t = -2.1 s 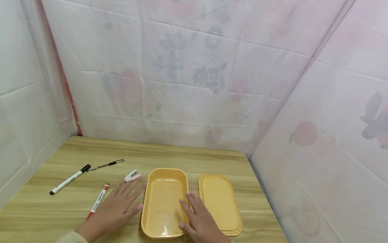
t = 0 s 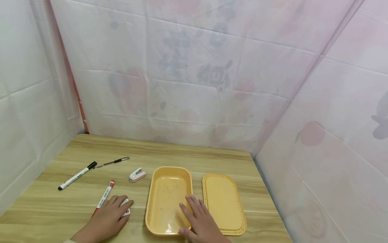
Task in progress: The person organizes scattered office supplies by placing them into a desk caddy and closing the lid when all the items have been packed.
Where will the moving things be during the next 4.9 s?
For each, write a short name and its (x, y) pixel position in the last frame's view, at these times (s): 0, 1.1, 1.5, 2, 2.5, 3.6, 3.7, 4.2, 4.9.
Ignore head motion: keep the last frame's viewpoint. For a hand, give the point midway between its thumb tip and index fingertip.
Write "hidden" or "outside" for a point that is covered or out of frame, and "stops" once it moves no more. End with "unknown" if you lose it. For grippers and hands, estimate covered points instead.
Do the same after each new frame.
white rectangular eraser: (125, 207) (126, 202) (135, 194) (147, 191) (158, 193) (169, 200) (170, 201) (171, 206) (170, 206)
left hand: (133, 211) (134, 205) (142, 195) (156, 194) (166, 196) (177, 204) (177, 205) (178, 208) (181, 207)

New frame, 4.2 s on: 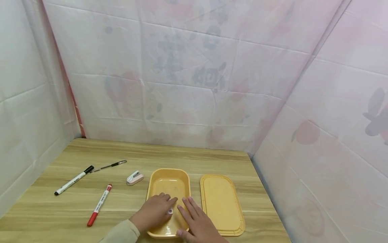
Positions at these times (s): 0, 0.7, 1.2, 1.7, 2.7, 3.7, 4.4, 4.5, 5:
left hand: (176, 209) (179, 208) (177, 198) (167, 185) (151, 175) (144, 179) stops

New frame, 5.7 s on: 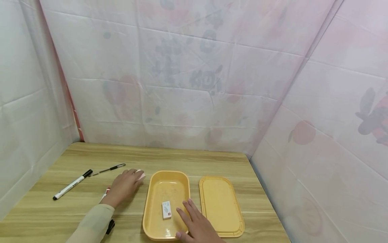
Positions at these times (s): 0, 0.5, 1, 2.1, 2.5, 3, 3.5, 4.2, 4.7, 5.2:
small pink and white stapler: (139, 176) (147, 174) (155, 176) (168, 183) (168, 185) (169, 191) (169, 194) stops
left hand: (145, 178) (153, 176) (160, 180) (172, 187) (174, 191) (174, 195) (174, 196) (176, 194) (173, 190) (164, 185)

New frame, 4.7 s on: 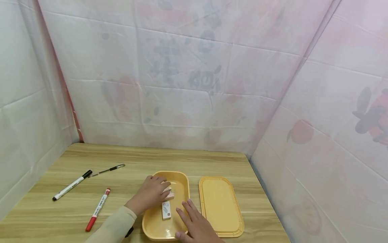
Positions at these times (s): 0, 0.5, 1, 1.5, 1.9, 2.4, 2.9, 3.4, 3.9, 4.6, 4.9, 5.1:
white marker with red cap: (99, 208) (99, 208) (99, 208) (99, 208) (99, 208) (99, 208) (99, 208) (99, 208) (100, 209) (104, 207) (110, 202) (116, 199)
left hand: (173, 190) (164, 185) (153, 183) (139, 184) (133, 186) (120, 188) (110, 193) (107, 197) (108, 197) (115, 194) (120, 190) (125, 188)

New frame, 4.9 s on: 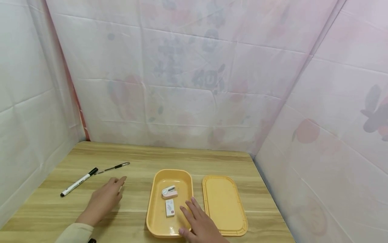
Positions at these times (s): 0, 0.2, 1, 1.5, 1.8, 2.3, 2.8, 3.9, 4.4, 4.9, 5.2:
white marker with red cap: (115, 196) (121, 194) hidden hidden (149, 195) (155, 194) (158, 195) (161, 197) (158, 201) stops
left hand: (125, 187) (130, 185) (147, 182) (160, 181) (164, 182) (168, 182) (169, 183) (171, 192) (175, 188) stops

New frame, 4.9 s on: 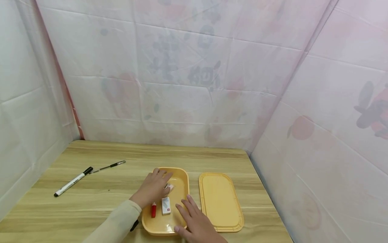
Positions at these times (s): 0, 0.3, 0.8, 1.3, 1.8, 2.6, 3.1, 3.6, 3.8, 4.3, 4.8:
white marker with black cap: (73, 182) (73, 182) (73, 182) (73, 182) (73, 182) (73, 182) (73, 182) (73, 182) (80, 177) stops
left hand: (175, 183) (172, 183) (161, 179) (147, 179) (129, 182) (104, 181) (91, 178) (83, 181) (84, 182) (78, 182) (79, 182)

